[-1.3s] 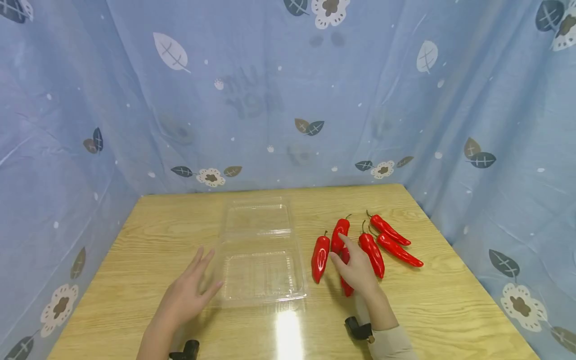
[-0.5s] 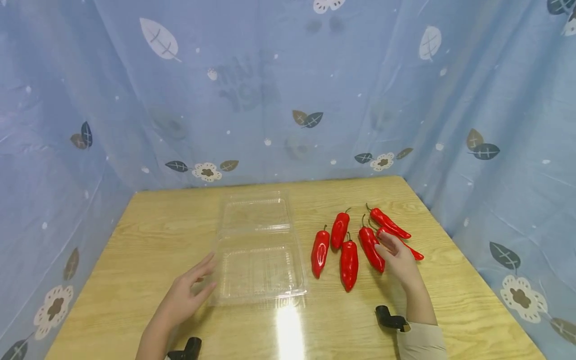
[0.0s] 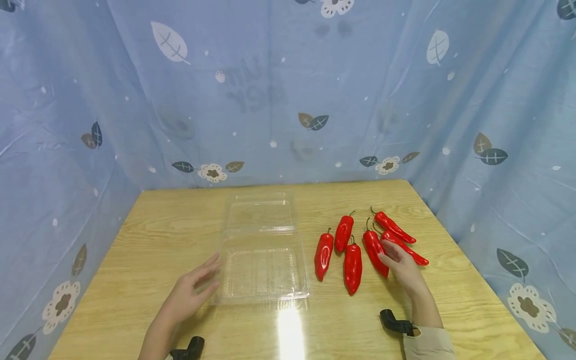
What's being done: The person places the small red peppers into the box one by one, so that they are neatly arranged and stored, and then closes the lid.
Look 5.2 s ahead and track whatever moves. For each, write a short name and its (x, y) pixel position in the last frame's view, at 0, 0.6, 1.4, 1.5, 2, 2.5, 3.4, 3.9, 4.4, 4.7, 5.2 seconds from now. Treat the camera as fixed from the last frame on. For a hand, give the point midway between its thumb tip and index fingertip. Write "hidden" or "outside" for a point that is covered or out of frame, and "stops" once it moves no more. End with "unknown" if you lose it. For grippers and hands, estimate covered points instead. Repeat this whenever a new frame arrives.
red pepper: (375, 252) (374, 251) (376, 252) (376, 252) (369, 247) (348, 245) (309, 249) (285, 256) (268, 263) (264, 275) (263, 285)
right hand: (383, 247) (378, 246) (382, 247) (382, 248) (374, 241) (353, 240) (313, 247) (288, 254) (270, 262) (265, 274) (263, 287)

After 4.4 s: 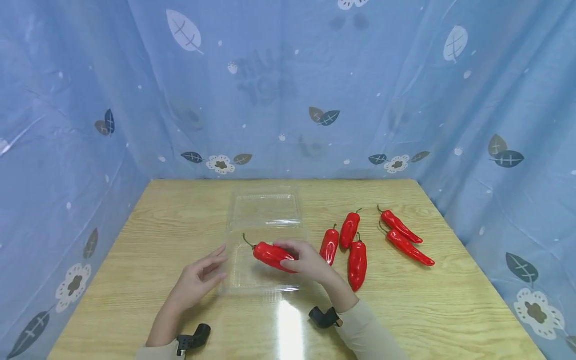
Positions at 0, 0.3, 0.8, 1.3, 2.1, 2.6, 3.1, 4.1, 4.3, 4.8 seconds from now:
red pepper: (275, 257) (270, 268) (269, 279) stops
right hand: (277, 256) (271, 267) (268, 280) (268, 279) (271, 253) (304, 237) (354, 233) (412, 217) (415, 215) (411, 220)

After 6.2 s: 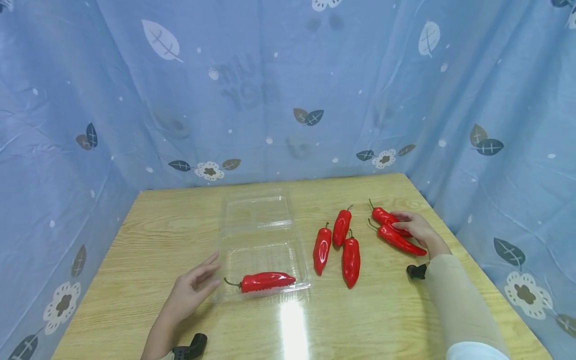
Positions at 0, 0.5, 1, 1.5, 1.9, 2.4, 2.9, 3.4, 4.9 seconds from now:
red pepper: (390, 220) (393, 215) (378, 209) (350, 218) (323, 226) (294, 234) (273, 250) (265, 256) (263, 261)
right hand: (395, 219) (398, 212) (383, 206) (356, 216) (330, 225) (300, 233) (277, 249) (269, 254) (265, 259)

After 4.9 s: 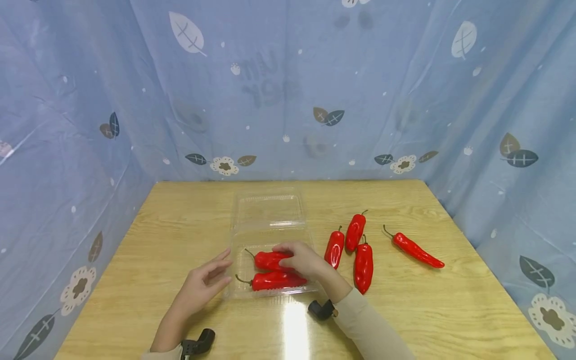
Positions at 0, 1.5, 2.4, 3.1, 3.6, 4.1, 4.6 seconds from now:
right hand: (277, 259) (274, 249) (323, 230) (367, 225) (401, 230) (423, 239) (416, 244)

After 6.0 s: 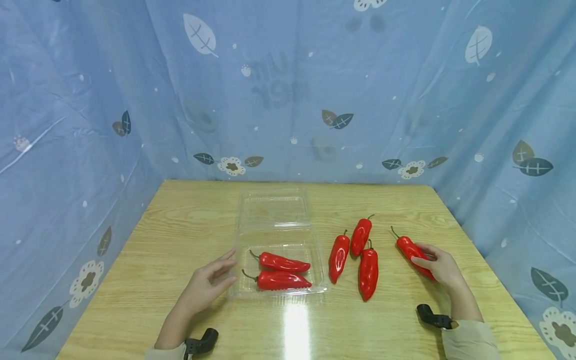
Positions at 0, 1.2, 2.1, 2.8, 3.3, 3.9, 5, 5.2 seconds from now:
red pepper: (416, 256) (367, 239) (315, 239) (286, 243) (282, 245) (282, 248) (286, 247) (286, 247)
right hand: (416, 252) (369, 236) (314, 236) (285, 242) (280, 245) (280, 249) (286, 235) (299, 231)

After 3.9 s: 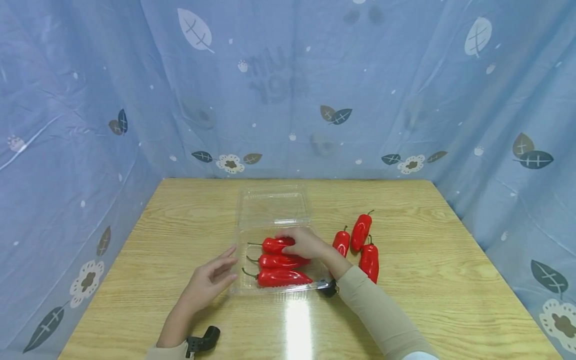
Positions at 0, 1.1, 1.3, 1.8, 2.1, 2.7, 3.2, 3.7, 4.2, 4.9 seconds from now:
red pepper: (369, 263) (369, 263) (369, 263) (369, 263) (369, 263) (369, 263) (371, 264) (370, 263) (371, 263) (383, 255)
right hand: (280, 246) (286, 232) (299, 228) (335, 235) (361, 242) (383, 251) (377, 258) (374, 257) (374, 258) (387, 250)

